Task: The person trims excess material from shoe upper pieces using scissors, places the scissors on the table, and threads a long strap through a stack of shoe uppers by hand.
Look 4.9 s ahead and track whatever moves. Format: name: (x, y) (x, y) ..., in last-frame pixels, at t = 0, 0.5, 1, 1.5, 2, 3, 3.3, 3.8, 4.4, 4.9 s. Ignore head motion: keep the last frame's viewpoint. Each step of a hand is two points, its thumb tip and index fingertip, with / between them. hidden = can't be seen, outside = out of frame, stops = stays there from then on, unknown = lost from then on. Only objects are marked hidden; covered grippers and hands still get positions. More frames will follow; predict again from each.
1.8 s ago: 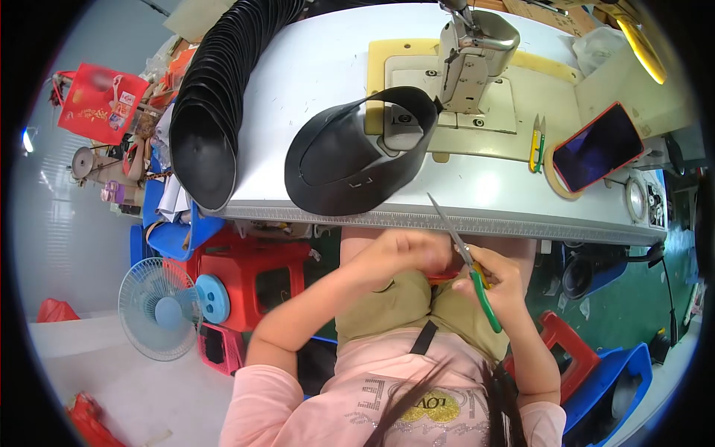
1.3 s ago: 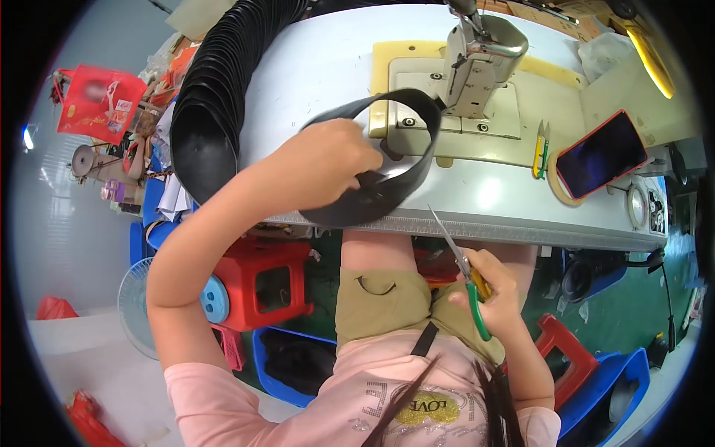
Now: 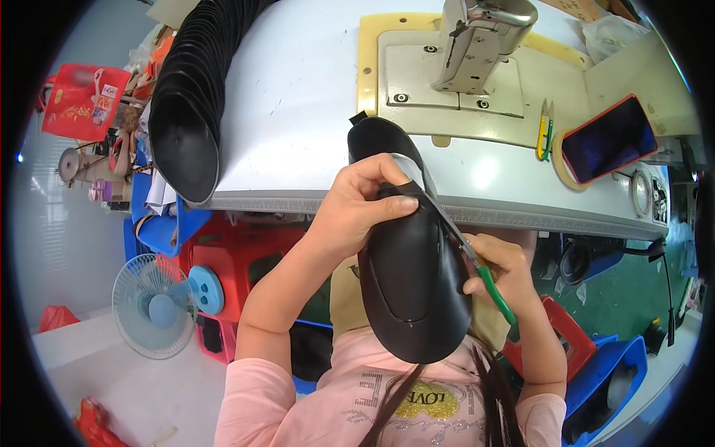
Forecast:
black leather shoe upper: (411, 259) (407, 256) (395, 253) (390, 259) (383, 258) (387, 245) (376, 246) (353, 245) (366, 250) (365, 247)
scissors with green and yellow handles: (474, 257) (476, 261) (482, 269) (476, 270) (478, 274) (470, 278) (472, 281) (476, 292) stops
left hand: (417, 201)/(403, 193) (417, 205)/(405, 196) (405, 216)/(388, 206) (409, 228)/(390, 209) (404, 232)/(389, 212) (305, 203)/(312, 210) (325, 249)/(336, 226) (314, 256)/(312, 223) (328, 265)/(332, 236) (330, 265)/(336, 232)
right hand: (456, 296)/(459, 235) (459, 298)/(460, 241) (462, 305)/(470, 249) (458, 311)/(461, 254) (462, 313)/(467, 259) (467, 309)/(453, 270) (460, 318)/(452, 272) (467, 329)/(458, 281) (456, 335)/(454, 283) (459, 332)/(459, 290)

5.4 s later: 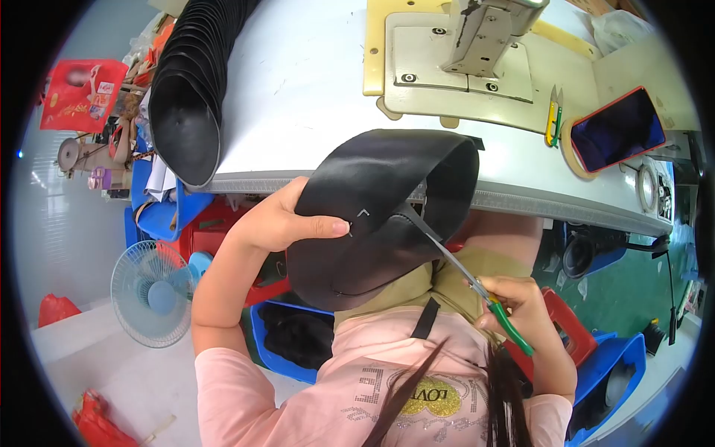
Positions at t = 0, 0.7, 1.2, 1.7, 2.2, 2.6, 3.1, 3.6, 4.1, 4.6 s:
black leather shoe upper: (380, 212) (388, 227) (382, 234) (382, 210) (392, 211) (391, 236) (386, 243) (376, 252) (370, 245) (344, 185)
scissors with green and yellow handles: (483, 293) (478, 286) (474, 288) (475, 287) (480, 291) (482, 299) (488, 296) (489, 296) (481, 291) (511, 285)
left hand: (345, 231)/(360, 191) (367, 232)/(380, 200) (358, 226)/(373, 196) (357, 223)/(370, 194) (361, 234)/(378, 202) (363, 234)/(388, 203) (381, 235)/(407, 215) (401, 240)/(425, 229) (410, 237)/(429, 234) (320, 177)/(338, 149)
right hand: (470, 328)/(473, 286) (460, 322)/(456, 274) (463, 324)/(455, 283) (462, 321)/(459, 283) (465, 325)/(464, 286) (470, 336)/(470, 289) (482, 331)/(478, 284) (487, 330)/(480, 284) (476, 326)/(472, 283) (501, 328)/(506, 274)

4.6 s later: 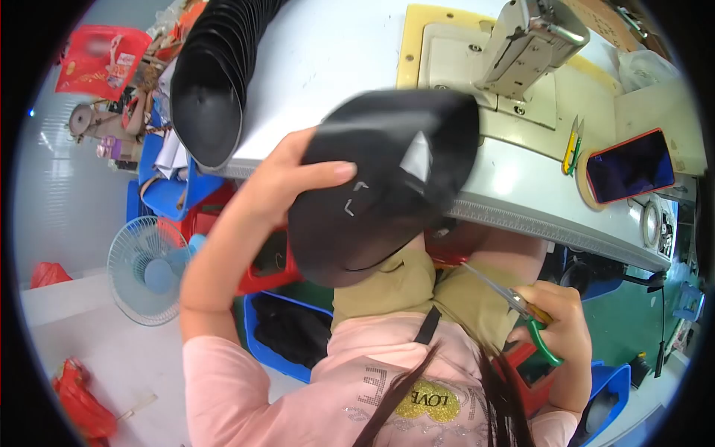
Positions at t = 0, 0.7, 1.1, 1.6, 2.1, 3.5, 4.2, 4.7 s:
black leather shoe upper: (378, 188) (419, 243) (423, 239) (418, 235) (397, 223) (458, 234) (452, 240) (448, 244)
scissors with green and yellow handles: (518, 303) (480, 274) (493, 271) (485, 220) (468, 213) (494, 280) (491, 290) (495, 293)
left hand: (357, 177)/(374, 151) (396, 246)/(401, 228) (399, 242)/(405, 215) (408, 246)/(413, 217) (412, 248)/(403, 210) (429, 246)/(427, 223) (434, 247)/(435, 217) (418, 244)/(427, 209)
right hand: (504, 342)/(514, 291) (464, 306)/(482, 251) (470, 305)/(493, 250) (446, 255)/(487, 201) (432, 248)/(476, 194) (474, 313)/(498, 257) (468, 324)/(493, 265) (471, 320)/(502, 270)

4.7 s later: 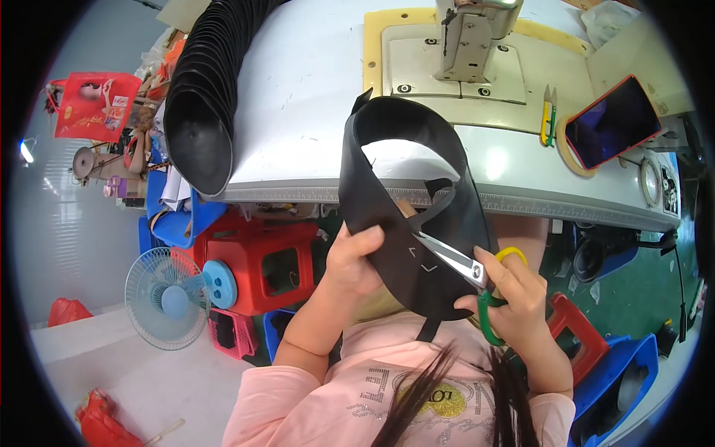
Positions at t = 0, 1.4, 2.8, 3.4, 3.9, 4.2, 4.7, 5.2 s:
black leather shoe upper: (411, 229) (403, 225) (399, 285) (355, 205) (292, 254) (189, 227) (206, 134) (197, 146)
scissors with green and yellow handles: (478, 275) (478, 274) (471, 284) (506, 240) (415, 148) (370, 109) (350, 102) (347, 102)
left hand: (380, 232)/(387, 200) (416, 262)/(413, 224) (397, 345)/(373, 282) (376, 295)/(380, 261) (211, 225)/(224, 189) (129, 247)/(153, 201) (203, 68)/(213, 84) (190, 109)/(186, 108)
right hand: (459, 305)/(480, 250) (447, 313)/(480, 256) (473, 336)/(483, 320) (497, 282)/(524, 255) (399, 175)/(401, 139) (354, 125)/(345, 94) (339, 117)/(324, 92) (335, 119)/(324, 92)

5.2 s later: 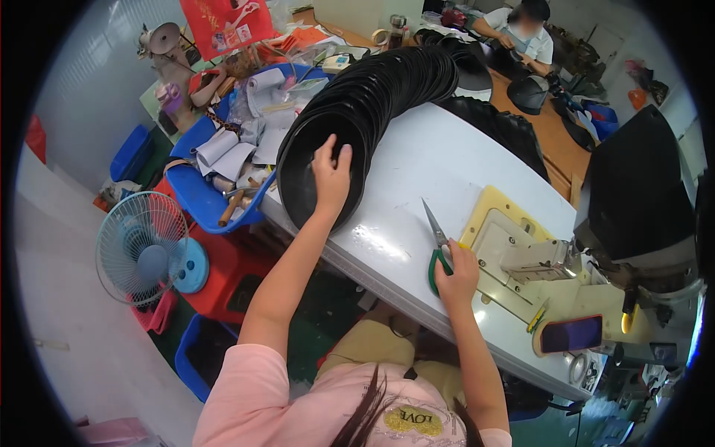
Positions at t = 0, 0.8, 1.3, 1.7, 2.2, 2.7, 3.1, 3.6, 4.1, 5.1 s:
scissors with green and yellow handles: (442, 242) (443, 253) (446, 254) (446, 254) (446, 254) (446, 254) (446, 254) (440, 244) (357, 240) (260, 175)
left hand: (346, 148)/(335, 137) outside (405, 385)/(408, 382) (420, 342)/(420, 336) (431, 371)/(431, 366) (410, 382)/(408, 378) (465, 331)/(468, 321) (469, 289)/(475, 256) (392, 297)/(409, 264) (269, 182)/(250, 175)
right hand: (443, 261)/(453, 242) (455, 298)/(463, 288) (431, 333)/(435, 323) (474, 398)/(479, 393) (453, 404)/(460, 398) (496, 379)/(499, 377) (512, 355)/(523, 345) (507, 342)/(520, 331) (512, 332)/(524, 323) (420, 377)/(420, 376)

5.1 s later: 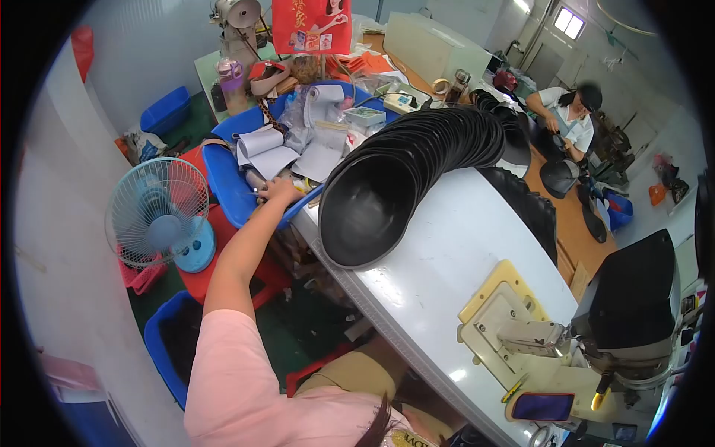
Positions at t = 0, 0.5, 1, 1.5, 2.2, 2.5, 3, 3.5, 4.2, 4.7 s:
long gray strap: hidden hidden hidden hidden hidden hidden outside outside (446, 439) (464, 439)
left hand: (307, 196)/(289, 183) (302, 196)/(293, 188) (291, 161)/(281, 154) (349, 191)/(348, 169) (415, 290)/(422, 272) (415, 288)/(422, 271) (414, 290)/(420, 276) (469, 439)/(469, 434) (326, 228)/(338, 242) (297, 193)/(315, 202)
right hand: (396, 416)/(396, 415) (394, 416)/(391, 414) (397, 425)/(391, 422) (444, 422)/(449, 421) (490, 407)/(502, 404) outside outside outside outside outside

